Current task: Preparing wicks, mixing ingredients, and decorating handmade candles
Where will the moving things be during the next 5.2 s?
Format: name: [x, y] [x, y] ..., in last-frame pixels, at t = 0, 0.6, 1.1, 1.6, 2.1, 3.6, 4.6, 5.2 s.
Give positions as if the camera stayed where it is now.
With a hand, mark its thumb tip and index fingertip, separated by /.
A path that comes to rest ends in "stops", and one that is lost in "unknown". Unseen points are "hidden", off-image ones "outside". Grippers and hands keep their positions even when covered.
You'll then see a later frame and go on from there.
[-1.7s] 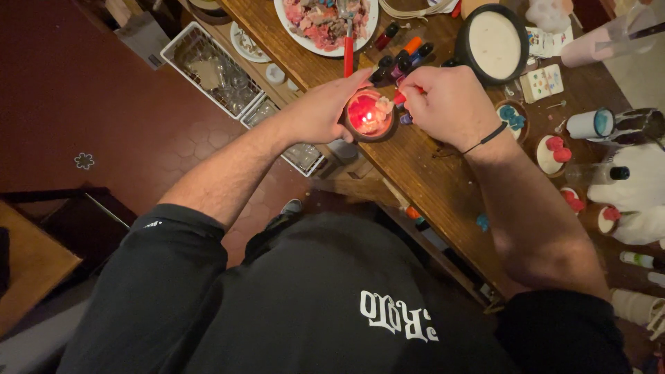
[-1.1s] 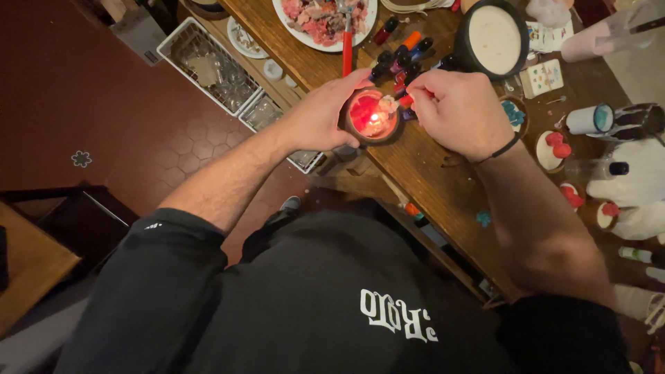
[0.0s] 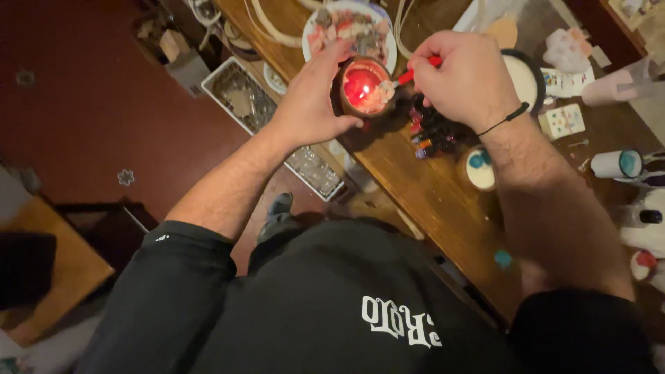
lit red candle in a wooden cup: [366, 87] [339, 20] [337, 15] [345, 17] [347, 23] outside outside [320, 4]
red-handled spoon: [405, 78] [378, 30] [364, 45] [368, 47] [380, 32] [365, 43] [367, 34] outside
left hand: [361, 124]/[349, 42] [336, 65]/outside [336, 57]/outside [341, 62]/outside [342, 68]/outside [300, 17]/outside [305, 28]/outside [314, 47]/outside
right hand: [422, 62]/[412, 78] [394, 14]/[384, 32] [381, 34]/[374, 50] [386, 46]/[377, 47] [400, 34]/[392, 32] [381, 57]/[365, 32] [381, 47]/[371, 34] [346, 7]/outside

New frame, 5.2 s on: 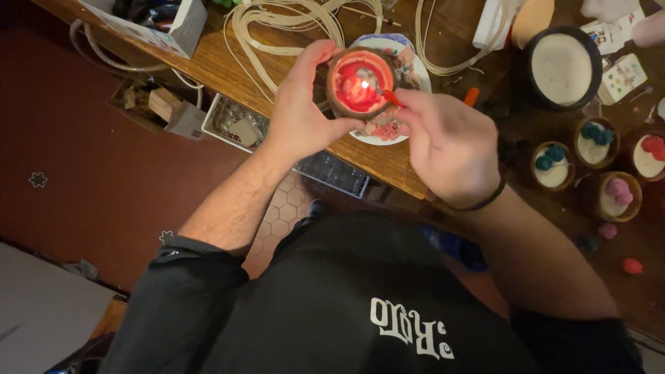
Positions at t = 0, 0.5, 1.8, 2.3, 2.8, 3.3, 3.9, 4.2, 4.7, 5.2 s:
lit red candle in a wooden cup: [361, 84] [363, 87] [363, 82] [369, 84] [368, 84] [365, 81] [339, 78] [327, 76] [316, 80] [323, 83]
red-handled spoon: [391, 97] [378, 85] [375, 113] [384, 107] [381, 113] [407, 97] [435, 84] [405, 96] [412, 93] [417, 91]
left hand: [364, 127]/[331, 44] [369, 129]/[341, 48] [367, 124]/[339, 42] [378, 121]/[346, 49] [372, 123]/[342, 47] [370, 123]/[340, 44] [352, 123]/[309, 43] [342, 122]/[293, 42] [327, 122]/[281, 45] [334, 128]/[286, 49]
right hand: [413, 107]/[402, 94] [396, 95]/[382, 80] [389, 129]/[381, 113] [394, 119]/[389, 102] [389, 126]/[385, 107] [435, 107]/[418, 94] [452, 95]/[446, 84] [429, 110]/[412, 94] [427, 101]/[415, 92] [433, 97]/[424, 90]

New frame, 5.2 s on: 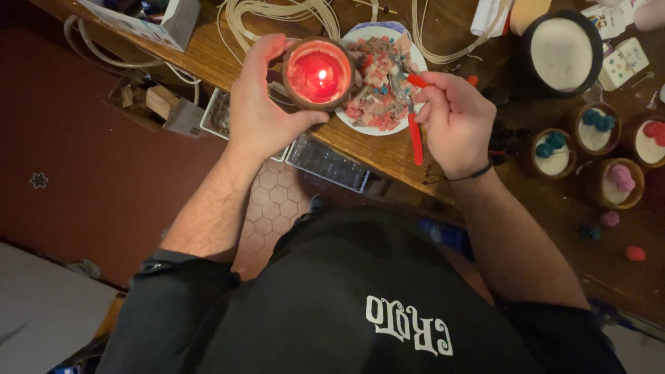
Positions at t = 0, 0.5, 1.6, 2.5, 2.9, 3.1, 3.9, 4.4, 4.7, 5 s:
lit red candle in a wooden cup: [319, 74] [319, 78] [391, 161] [530, 209] [549, 212] stops
red-handled spoon: [415, 80] [418, 81] [473, 67] [635, 136] [629, 157] [605, 159] [409, 115] [415, 117] [418, 107] [416, 103]
red-handled spoon: [412, 122] [412, 122] [412, 122] [412, 122] [412, 122] [412, 122] [349, 103] [340, 73] [349, 73] [356, 81]
left hand: [331, 119]/[281, 39] [332, 122]/[282, 42] [388, 197]/[378, 129] [520, 237]/[532, 184] [535, 245]/[556, 184] [550, 229]/[554, 199] [361, 97]/[364, 118] [343, 72]/[343, 80] [350, 72]/[349, 78] [363, 81]/[361, 87]
right hand: [432, 85]/[422, 78] [436, 86]/[424, 79] [513, 65]/[481, 63] outside/[644, 141] [660, 171]/[638, 150] [638, 181]/[610, 153] [391, 148]/[408, 122] [412, 124]/[419, 113] [418, 113]/[426, 106] [411, 112]/[414, 109]

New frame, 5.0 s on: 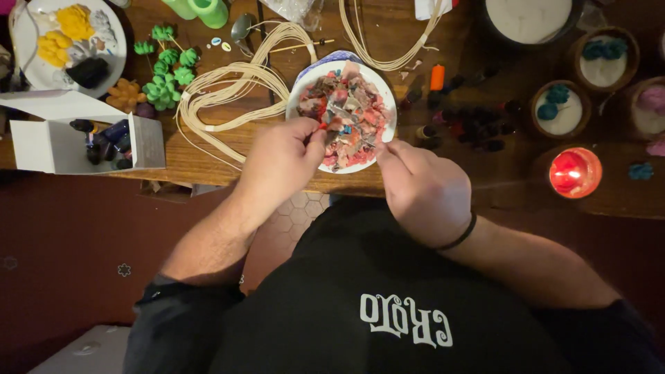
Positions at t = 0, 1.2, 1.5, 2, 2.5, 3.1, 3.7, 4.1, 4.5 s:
red-handled spoon: [378, 143] [388, 132] [400, 131] [392, 143] [393, 134] [386, 139] [384, 141] [381, 142] [374, 139]
red-handled spoon: [321, 126] [316, 131] [313, 132] [315, 131] [306, 126] [303, 130] [301, 132] stops
left hand: [321, 136]/[324, 139] [319, 142]/[321, 140] [316, 143]/[316, 130] [317, 143]/[316, 132] [310, 137]/[308, 129] [306, 143]/[305, 133] [303, 143]/[301, 132] [301, 145]/[299, 136] [300, 147]/[301, 138]
right hand: [376, 155]/[378, 149] [393, 143]/[394, 141] [404, 135]/[406, 139] [386, 148]/[389, 148] [389, 143]/[393, 143] [379, 145]/[384, 145] [378, 151]/[382, 150] [372, 150]/[376, 150] [369, 150]/[371, 147]

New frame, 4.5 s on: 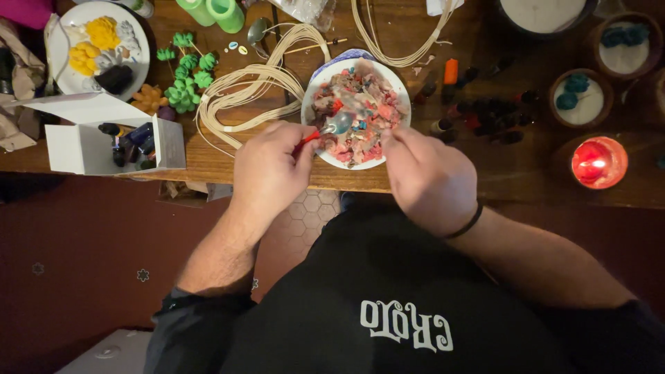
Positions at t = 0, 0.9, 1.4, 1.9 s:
red-handled spoon: [389, 132] [394, 127] [387, 128] [369, 137]

